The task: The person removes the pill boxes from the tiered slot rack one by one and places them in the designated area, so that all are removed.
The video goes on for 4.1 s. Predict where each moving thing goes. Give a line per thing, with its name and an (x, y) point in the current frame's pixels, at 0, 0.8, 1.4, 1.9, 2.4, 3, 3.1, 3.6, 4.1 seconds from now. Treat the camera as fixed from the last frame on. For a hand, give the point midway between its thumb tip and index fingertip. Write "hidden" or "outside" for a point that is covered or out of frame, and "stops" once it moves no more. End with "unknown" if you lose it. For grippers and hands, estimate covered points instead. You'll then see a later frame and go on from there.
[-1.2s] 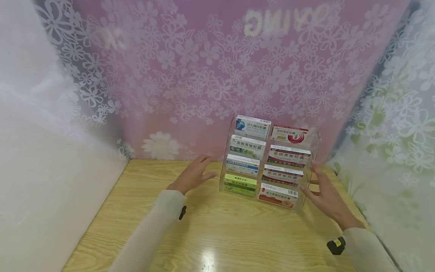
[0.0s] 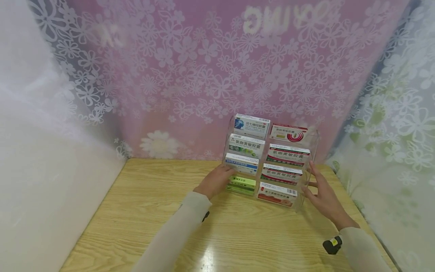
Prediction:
lime green pill box: (241, 185) (242, 175) (212, 171) (172, 173) (147, 189) (142, 194) (142, 194) (143, 193) (146, 192)
left hand: (239, 177) (238, 170) (210, 167) (170, 168) (147, 180) (142, 184) (142, 185) (145, 187) (166, 171)

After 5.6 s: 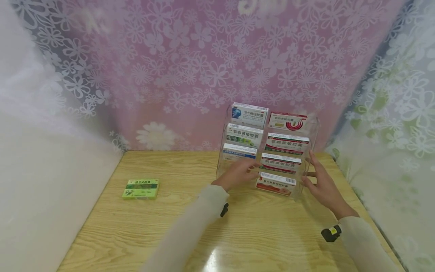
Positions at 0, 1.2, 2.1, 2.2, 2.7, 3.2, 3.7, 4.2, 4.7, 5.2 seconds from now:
white and red pill box: (276, 184) (266, 176) (199, 170) (193, 171) (174, 183) (171, 184) (171, 184) (168, 182) stops
left hand: (265, 171) (258, 168) (194, 163) (187, 164) (170, 173) (168, 177) (169, 176) (193, 159) (225, 148) (236, 149)

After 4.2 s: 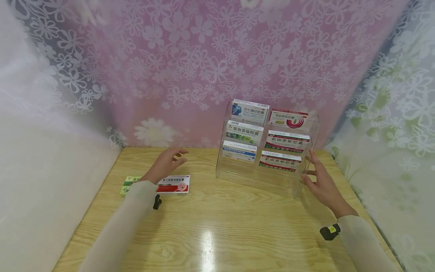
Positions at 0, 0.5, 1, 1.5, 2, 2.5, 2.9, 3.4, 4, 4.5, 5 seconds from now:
white and blue pill box: (239, 152) (239, 152) (240, 152) (240, 151) (237, 144) (203, 146) (168, 160) (139, 190) (131, 207) stops
left hand: (192, 156) (225, 146) (236, 146) (236, 145) (230, 137) (195, 141) (160, 154) (134, 180) (127, 194) (130, 189) (139, 175)

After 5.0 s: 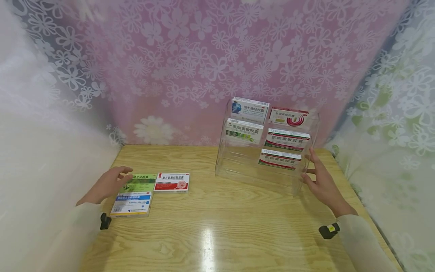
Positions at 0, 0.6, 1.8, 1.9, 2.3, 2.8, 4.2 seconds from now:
white pill box with magenta and green stripes: (280, 159) (280, 159) (281, 160) (282, 161) (282, 161) (260, 155) (173, 193)
left hand: (139, 173) (198, 151) (272, 153) (274, 155) (274, 154) (252, 147) (165, 186)

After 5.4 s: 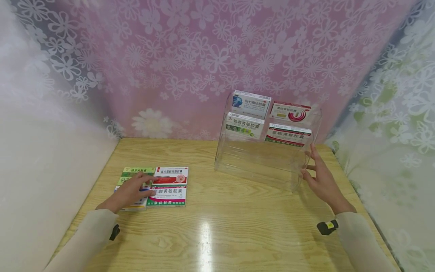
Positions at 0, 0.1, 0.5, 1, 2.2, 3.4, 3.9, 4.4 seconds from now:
white pill box with green pictures: (245, 125) (245, 125) (245, 125) (245, 125) (247, 127) (227, 137) (187, 158) (145, 186)
left hand: (163, 186) (163, 186) (168, 171) (198, 142) (245, 120) (221, 131) (184, 153) (144, 178)

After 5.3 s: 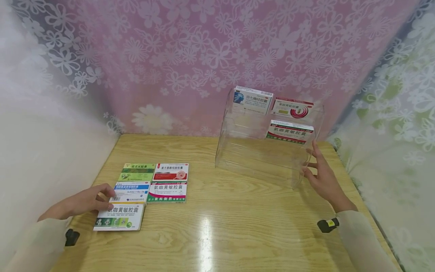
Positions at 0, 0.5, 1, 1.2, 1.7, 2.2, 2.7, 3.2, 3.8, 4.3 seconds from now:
white pill box with red and green stripes: (290, 132) (290, 132) (290, 132) (290, 132) (290, 132) (290, 132) (290, 133) (287, 129) (245, 129) (201, 149)
left hand: (120, 201) (122, 199) (137, 174) (160, 158) (216, 134) (256, 123) (281, 123) (279, 121) (236, 123) (193, 144)

